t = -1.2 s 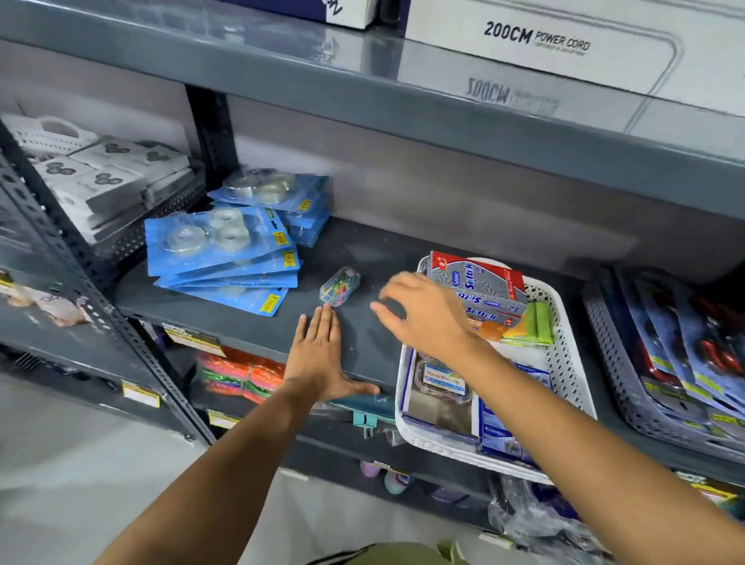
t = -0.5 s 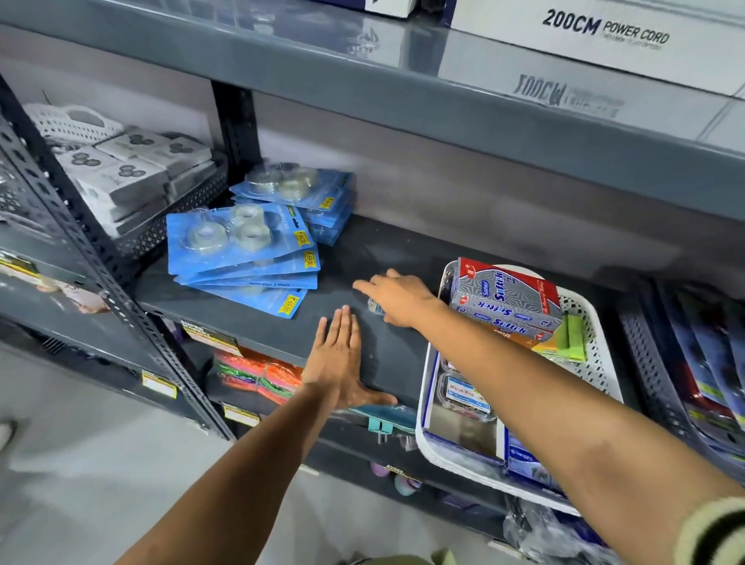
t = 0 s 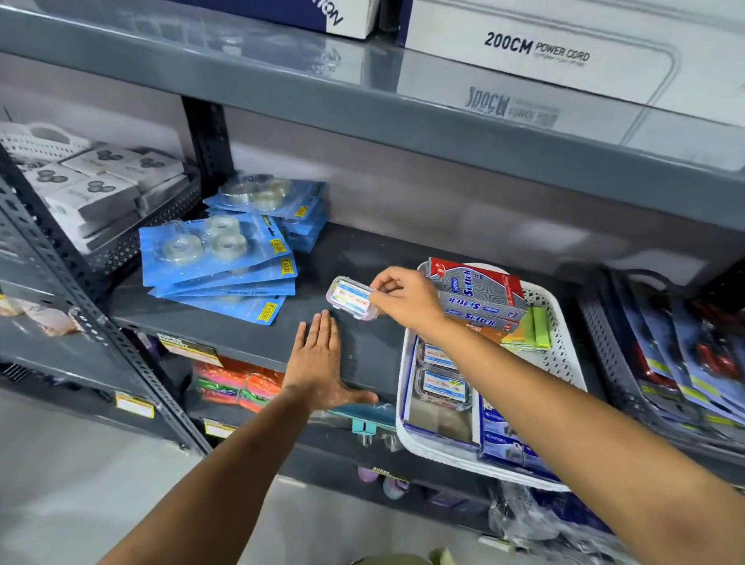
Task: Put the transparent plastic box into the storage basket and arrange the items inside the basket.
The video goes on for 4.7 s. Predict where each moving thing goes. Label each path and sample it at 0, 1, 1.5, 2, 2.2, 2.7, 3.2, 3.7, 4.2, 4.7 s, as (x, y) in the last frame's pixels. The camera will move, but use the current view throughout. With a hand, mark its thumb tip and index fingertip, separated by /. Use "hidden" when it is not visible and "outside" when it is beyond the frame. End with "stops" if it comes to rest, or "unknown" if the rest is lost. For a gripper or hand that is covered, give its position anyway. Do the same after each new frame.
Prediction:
transparent plastic box with label: (352, 298) (443, 415) (443, 418) (442, 419) (446, 420) (451, 426) (455, 428) (462, 429) (444, 423) (444, 423)
pack of blue staple boxes: (510, 431) (510, 431) (510, 431) (510, 431) (510, 431) (523, 420) (521, 419) (524, 420) (524, 423) (525, 417)
transparent plastic box with label: (443, 387) (443, 387) (443, 387) (443, 387) (443, 387) (451, 391) (459, 395) (463, 393) (455, 392) (441, 388)
left hand: (383, 394)/(330, 313) (383, 395)/(332, 315) (383, 395)/(332, 314) (385, 396)/(331, 314) (384, 387)/(334, 315) (490, 416)/(469, 341) (471, 407)/(454, 351) (482, 400)/(455, 346) (450, 354)/(447, 337) (424, 396)/(421, 362)
right hand: (372, 298)/(372, 294) (462, 403)/(455, 405) (450, 435)/(449, 400) (453, 436)/(452, 403) (462, 432)/(459, 393) (508, 453)/(506, 371) (500, 450)/(498, 376) (497, 436)/(503, 367) (468, 406)/(469, 369) (436, 392)/(429, 370)

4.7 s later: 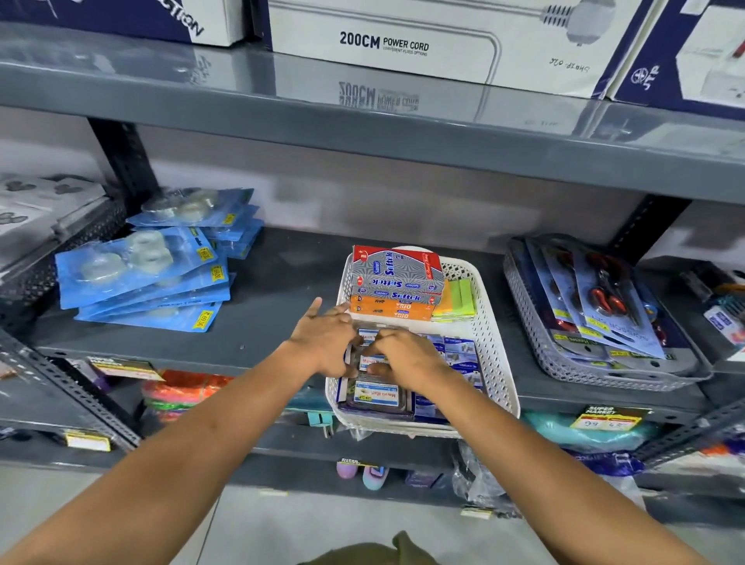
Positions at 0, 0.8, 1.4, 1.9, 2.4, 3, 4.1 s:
transparent plastic box with label: (376, 395) (380, 392) (383, 373) (380, 367) stops
white perforated storage basket: (419, 343) (419, 343) (419, 343) (419, 343) (417, 335) (415, 303) (416, 305)
pack of blue staple boxes: (449, 376) (442, 378) (443, 360) (447, 353) stops
transparent plastic box with label: (372, 363) (384, 364) (387, 347) (382, 341) stops
transparent plastic box with label: (368, 338) (377, 337) (380, 323) stops
left hand: (358, 374)/(355, 344) (380, 414)/(392, 346) (387, 395)/(394, 330) (321, 354)/(330, 333) (336, 357)/(335, 331) (344, 310)/(343, 290) (350, 332)/(350, 322)
right hand: (367, 368)/(361, 350) (454, 423)/(434, 349) (450, 400)/(435, 332) (516, 383)/(506, 366) (502, 387)/(497, 362) (491, 339)/(489, 321) (484, 350)/(483, 355)

